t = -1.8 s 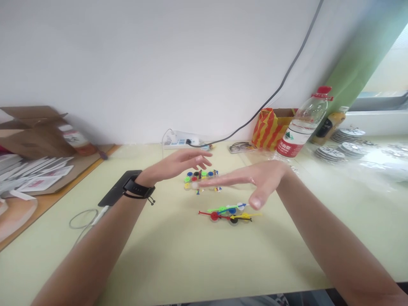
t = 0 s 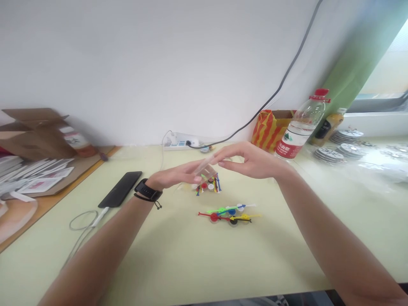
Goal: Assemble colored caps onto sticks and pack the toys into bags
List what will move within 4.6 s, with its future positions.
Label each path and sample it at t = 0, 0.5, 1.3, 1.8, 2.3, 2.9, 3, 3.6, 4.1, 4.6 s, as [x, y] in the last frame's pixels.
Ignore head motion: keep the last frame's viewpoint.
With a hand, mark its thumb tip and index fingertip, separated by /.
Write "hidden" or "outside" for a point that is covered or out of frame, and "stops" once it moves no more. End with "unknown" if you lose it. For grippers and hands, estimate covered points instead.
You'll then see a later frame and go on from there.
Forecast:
clear plastic zip bag: [201, 172] [204, 174] [204, 174] [201, 175] [202, 178] [200, 182] stops
assembled green stick toy: [221, 211] [221, 211] [229, 206] [237, 176] [234, 149] [195, 189] [194, 190] [192, 187] [192, 188] [196, 188]
assembled blue stick toy: [232, 212] [232, 212] [232, 212] [232, 212] [232, 212] [232, 212] [232, 212] [236, 196] [233, 150] [216, 174]
left hand: [204, 180]/[220, 167] [206, 185]/[213, 164] [205, 187]/[213, 164] [202, 184]/[213, 166] [202, 181]/[217, 168] [206, 185]/[221, 175] [206, 187]/[221, 176] [204, 181]/[219, 173] [205, 180]/[219, 174] [207, 184]/[223, 174]
right hand: [221, 167]/[210, 167] [240, 189]/[241, 186] [242, 210]/[240, 204] [249, 172]/[245, 171] [251, 149]/[248, 146] [235, 171]/[231, 170] [240, 186]/[238, 185] [227, 200]/[224, 198] [250, 148]/[246, 152] [230, 170]/[229, 165]

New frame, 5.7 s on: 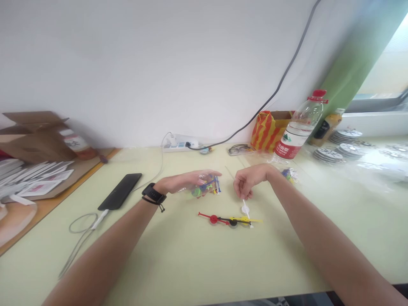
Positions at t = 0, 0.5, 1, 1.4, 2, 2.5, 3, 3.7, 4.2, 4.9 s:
clear plastic zip bag: [200, 184] [199, 184] [200, 183] [200, 181] [199, 175] [197, 174] [201, 173] [199, 180] [215, 174] [219, 194]
assembled blue stick toy: [204, 186] [201, 186] [205, 183] [202, 183] [198, 177] [196, 175] [201, 173] hidden hidden [210, 204]
assembled white stick toy: [245, 209] [243, 161] [206, 174] [195, 187] [192, 182] [190, 180] hidden hidden hidden hidden
assembled red stick toy: [214, 218] [214, 218] [214, 218] [214, 218] [214, 220] [225, 169] [213, 159] [204, 174] [212, 188] [221, 204]
left hand: [206, 184]/[223, 176] [204, 182]/[222, 176] [207, 181]/[223, 175] [204, 179]/[220, 170] [197, 172]/[215, 162] [198, 173]/[214, 163] [203, 178]/[218, 164] [207, 182]/[211, 179] unknown
right hand: [245, 202]/[241, 200] [255, 157]/[254, 156] [220, 172]/[216, 169] [225, 149]/[224, 162] [203, 225]/[200, 221] [231, 147]/[228, 148] [221, 146]/[225, 147] [211, 165]/[208, 169] [236, 149]/[230, 149] [243, 223]/[238, 229]

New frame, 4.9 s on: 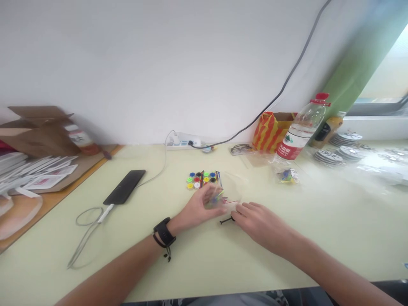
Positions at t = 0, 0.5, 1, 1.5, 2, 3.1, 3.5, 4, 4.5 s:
clear plastic zip bag: [223, 191] [220, 191] [220, 190] [220, 189] [219, 191] [217, 208] stops
assembled green stick toy: hidden hidden hidden hidden hidden [208, 217] [210, 225] stops
assembled blue stick toy: [215, 200] [211, 197] [212, 196] [212, 196] [211, 197] [209, 208] [210, 215] stops
assembled red stick toy: [225, 201] [223, 199] [223, 199] [223, 199] [222, 199] [220, 213] [221, 220] [222, 219] [222, 217]
assembled black stick toy: [232, 218] [237, 219] [229, 165] [229, 170] [216, 181] [218, 203] [219, 208] stops
assembled yellow stick toy: hidden hidden [227, 173] [220, 200] [221, 200] [224, 213] [225, 219] [226, 216] [225, 215]
right hand: [245, 220]/[240, 225] [243, 221]/[243, 229] [233, 162]/[234, 164] [235, 168]/[234, 172] [228, 173]/[225, 174] [227, 190]/[225, 196] [228, 189]/[225, 188] [231, 186]/[227, 185] [231, 188]/[228, 188]

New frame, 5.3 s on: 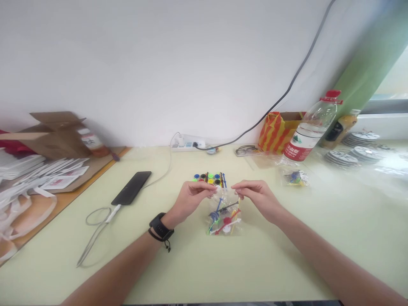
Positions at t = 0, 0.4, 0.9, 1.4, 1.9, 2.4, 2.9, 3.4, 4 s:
clear plastic zip bag: [224, 212] [223, 211] [222, 210] [220, 209] [223, 215] [222, 225] [233, 219] [302, 192] [294, 203]
assembled green stick toy: [215, 226] [213, 223] [213, 220] [211, 218] [215, 224] [214, 233] [224, 228] hidden hidden
assembled blue stick toy: [215, 216] [213, 213] [213, 211] [212, 208] [215, 215] [214, 224] [224, 217] hidden hidden
assembled white stick toy: [227, 229] [225, 226] [223, 224] [222, 220] [226, 228] [226, 238] [236, 232] hidden hidden
assembled red stick toy: [227, 221] [225, 219] [224, 217] [223, 213] [227, 220] [226, 229] [236, 224] hidden hidden
assembled black stick toy: [224, 209] [223, 208] [222, 206] [221, 204] [225, 209] [224, 219] [233, 213] hidden hidden
left hand: [217, 192]/[218, 191] [217, 193]/[218, 188] [214, 192]/[215, 189] [215, 192]/[214, 192] [220, 199]/[222, 195] [226, 206]/[227, 208] [220, 198]/[212, 203] [227, 208]/[220, 213] [227, 209]/[221, 214]
right hand: [236, 190]/[232, 190] [233, 191]/[230, 187] [235, 192]/[232, 191] [234, 191]/[233, 193] [229, 198]/[227, 204] [227, 204]/[230, 212] [238, 201]/[256, 207] [301, 206]/[302, 215] [285, 211]/[280, 194]

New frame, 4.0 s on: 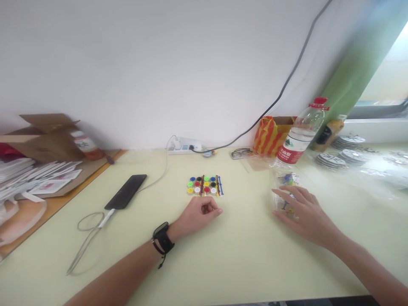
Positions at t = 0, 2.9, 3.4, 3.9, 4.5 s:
clear plastic zip bag: [287, 204] [309, 194] stops
left hand: [222, 212]/[216, 217] [223, 215]/[217, 220] [223, 215]/[217, 220] [219, 207]/[216, 210] [207, 196]/[208, 183]

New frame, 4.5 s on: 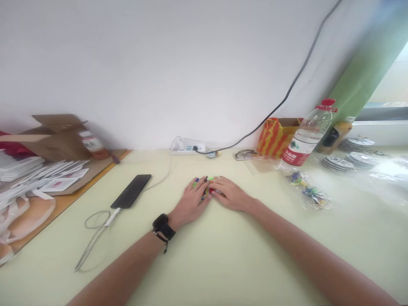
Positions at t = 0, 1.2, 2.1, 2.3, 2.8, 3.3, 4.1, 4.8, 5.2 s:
green round cap: [210, 179] [223, 179] hidden hidden hidden [224, 195] [219, 191] stops
thin green stick: hidden hidden hidden [234, 194] [234, 187] [236, 185] [245, 184] [244, 185] [239, 186]
red round cap: [211, 191] hidden hidden hidden [214, 190] [215, 186] [216, 179] stops
left hand: [210, 197]/[212, 184] [222, 193]/[228, 183] [222, 193]/[226, 186] [222, 193]/[227, 185] [219, 189]/[223, 181] [222, 199]/[228, 195] [219, 194]/[222, 190] [221, 194]/[224, 191] [223, 194]/[223, 189]
right hand: [214, 194]/[206, 189] [238, 189]/[230, 185] [249, 182]/[249, 184] [245, 191]/[247, 194] [247, 189]/[245, 191] [246, 187]/[243, 187] [254, 184]/[252, 185] [254, 185]/[250, 185] [251, 187]/[247, 184]

